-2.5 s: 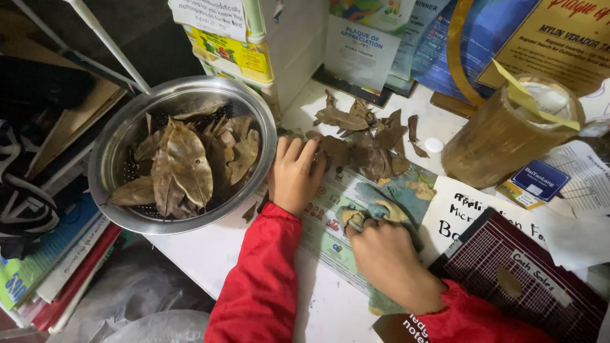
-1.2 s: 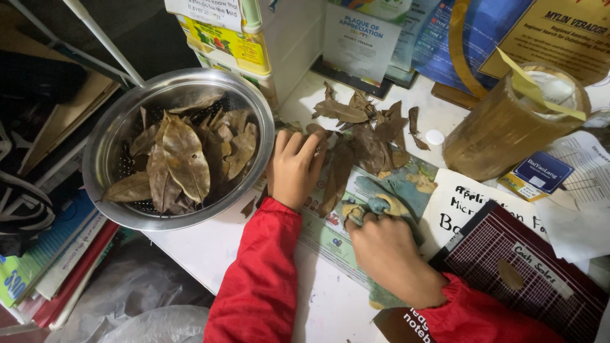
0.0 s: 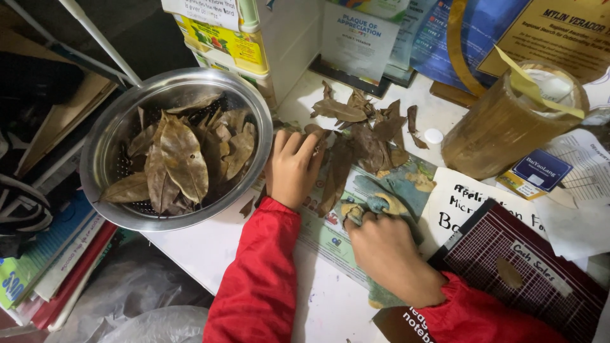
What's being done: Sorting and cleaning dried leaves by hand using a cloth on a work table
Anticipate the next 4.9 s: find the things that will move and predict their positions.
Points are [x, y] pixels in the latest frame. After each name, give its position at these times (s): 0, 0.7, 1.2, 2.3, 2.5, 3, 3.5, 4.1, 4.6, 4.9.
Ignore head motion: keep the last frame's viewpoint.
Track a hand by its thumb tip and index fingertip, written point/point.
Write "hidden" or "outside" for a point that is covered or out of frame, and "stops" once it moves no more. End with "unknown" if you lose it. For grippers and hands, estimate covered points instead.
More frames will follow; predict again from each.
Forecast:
blue-green and yellow cloth: [383, 210] [384, 210] [383, 210] [382, 209] [381, 208] [379, 210] [374, 214] [372, 221] [373, 205] [369, 212]
oval brown dried leaf: hidden hidden hidden [339, 254] [339, 252] [334, 235] [340, 235] [337, 220] [334, 234] [336, 236]
left hand: [318, 142]/[317, 140] [319, 142]/[317, 138] [319, 142]/[317, 139] [358, 292]/[339, 241] [333, 250]/[332, 243] [335, 265]/[336, 222] [333, 267]/[338, 208] [335, 271]/[325, 188] [334, 269]/[326, 190] [337, 272]/[329, 196]
right hand: [363, 233]/[358, 232] [364, 234]/[357, 231] [364, 234]/[357, 231] [360, 232]/[361, 230] [361, 231]/[363, 235] [358, 232]/[362, 234] [361, 243]/[363, 250] [372, 257]/[359, 266] [376, 239]/[355, 235] [384, 245]/[367, 245]

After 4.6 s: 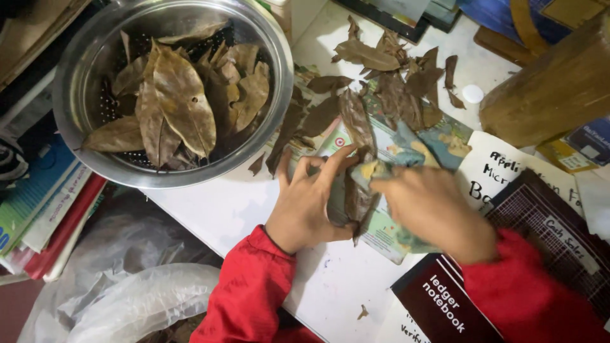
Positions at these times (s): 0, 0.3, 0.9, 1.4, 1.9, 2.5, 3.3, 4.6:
blue-green and yellow cloth: [400, 168] [396, 176] [393, 190] [395, 192] [394, 193] [396, 187] [408, 174] [422, 180]
left hand: [354, 235]/[353, 148] [357, 239]/[356, 156] [353, 248]/[356, 159] [355, 253]/[357, 162] [356, 253]/[363, 177] [361, 256]/[366, 177] [375, 243]/[354, 209] [331, 209]/[325, 221]
right hand: [400, 205]/[376, 200] [410, 213]/[390, 211] [411, 235]/[388, 246] [410, 237]/[391, 244] [407, 232]/[384, 238] [415, 226]/[394, 229] [405, 199]/[384, 191] [423, 181]/[408, 176]

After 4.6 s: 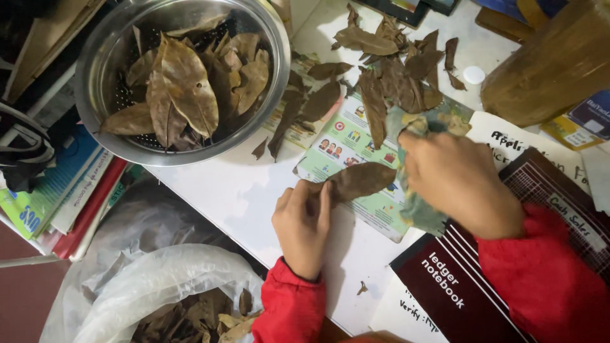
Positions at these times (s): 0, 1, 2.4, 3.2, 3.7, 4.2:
blue-green and yellow cloth: [417, 157] [394, 165] [385, 164] [388, 154] [393, 145] [384, 155]
oval brown dried leaf: [357, 181] [349, 167] [350, 144] [351, 148] [348, 150] [346, 159]
left hand: [327, 186]/[321, 198] [338, 208]/[333, 196] [344, 227]/[337, 193] [348, 221]/[338, 192] [354, 217]/[335, 218] [341, 216]/[337, 219]
right hand: [417, 157]/[403, 154] [389, 206]/[385, 217] [373, 191]/[368, 195] [379, 175]/[371, 174] [388, 162]/[382, 164] [383, 182]/[373, 177]

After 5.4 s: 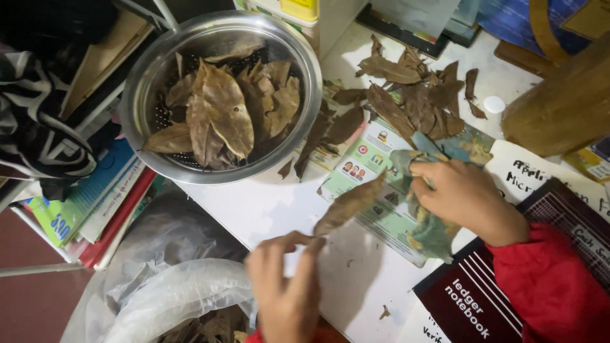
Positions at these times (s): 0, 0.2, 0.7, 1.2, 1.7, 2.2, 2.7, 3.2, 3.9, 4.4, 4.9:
blue-green and yellow cloth: [421, 198] [424, 198] [427, 198] [427, 195] [424, 194] [414, 189] [411, 178] [402, 175] [403, 181] [400, 183] [403, 186]
oval brown dried leaf: [351, 203] [277, 155] [249, 82] stops
long narrow brown dried leaf: [391, 113] [391, 113] [391, 113] [396, 122] [376, 131] [363, 172] [357, 182] [350, 181] [369, 171] stops
left hand: [314, 248]/[315, 237] [235, 205]/[234, 216] [363, 124]/[377, 116] [385, 120]/[388, 120] [380, 148]/[377, 146] [360, 200]/[364, 196] [351, 204]/[357, 197] [352, 215]/[347, 208] [365, 226]/[362, 200] [362, 235]/[352, 215] [356, 236]/[352, 222]
right hand: [427, 183]/[436, 194] [420, 184]/[436, 195] [416, 183]/[409, 185] [416, 186]/[407, 190] [411, 184]/[415, 191] [415, 181]/[399, 170] [394, 191]/[387, 186] [391, 190]/[383, 186] [385, 197]/[387, 206] [379, 205]/[382, 212] [371, 214]/[362, 216]

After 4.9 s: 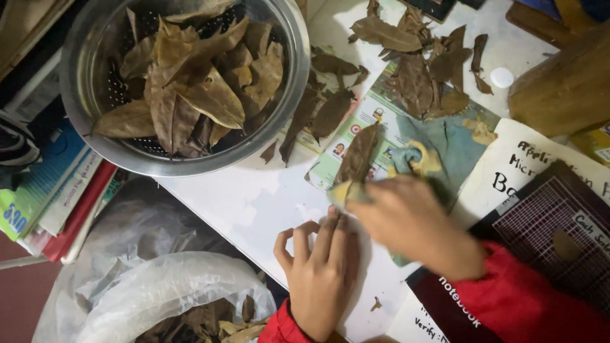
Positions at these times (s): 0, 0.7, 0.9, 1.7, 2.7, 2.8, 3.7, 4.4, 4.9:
blue-green and yellow cloth: [398, 173] [402, 170] [398, 177] [410, 155] [413, 162] [410, 165] [415, 161] [415, 163] [415, 186]
long narrow brown dried leaf: [357, 160] [358, 165] [357, 166] [356, 171] [368, 183] [369, 176] [370, 171] [371, 168] [381, 166]
left hand: [347, 231]/[342, 217] [348, 229]/[345, 222] [347, 231]/[342, 221] [356, 222]/[352, 220] [362, 218]/[370, 206] [362, 216]/[370, 203] [360, 231]/[353, 222] [364, 218]/[356, 226] [359, 221]/[352, 223]
right hand: [363, 203]/[353, 206] [384, 192]/[378, 197] [388, 206]/[391, 204] [402, 160]/[402, 181] [398, 173]/[391, 179] [404, 179]/[406, 188] [402, 188]/[402, 203] [423, 201]/[409, 213] [393, 228]/[388, 233]

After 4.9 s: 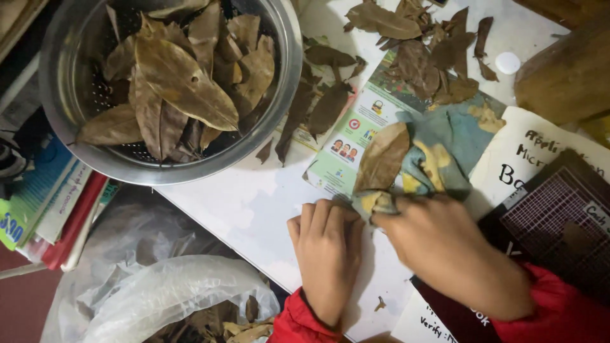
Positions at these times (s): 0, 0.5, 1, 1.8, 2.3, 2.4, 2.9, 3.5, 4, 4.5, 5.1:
blue-green and yellow cloth: [417, 181] [418, 163] [418, 181] [426, 155] [428, 155] [429, 151] [431, 152] [441, 148] [439, 150] [438, 156] [420, 161]
long narrow brown dried leaf: [381, 160] [377, 166] [382, 163] [376, 171] [373, 176] [372, 182] [132, 81] [121, 91] stops
pointed olive-brown dried leaf: [383, 21] [383, 21] [383, 21] [383, 21] [383, 21] [383, 21] [383, 21] [389, 10] [383, 110] [349, 164] [357, 167]
left hand: [359, 219]/[352, 222] [345, 216]/[343, 209] [338, 217]/[337, 210] [337, 221]/[340, 212] [335, 226]/[336, 217] [335, 242]/[329, 220] [116, 177]/[101, 190] [417, 45]/[418, 12] [373, 111]/[364, 105] [343, 201]/[337, 201] [362, 238]/[348, 211]
right hand: [394, 225]/[390, 231] [407, 197]/[407, 199] [383, 226]/[377, 224] [418, 187]/[418, 204] [421, 182]/[414, 189] [426, 172]/[425, 183] [418, 170]/[417, 183] [414, 180]/[414, 185] [412, 182]/[415, 187] [419, 180]/[410, 166] [401, 190]/[400, 194]

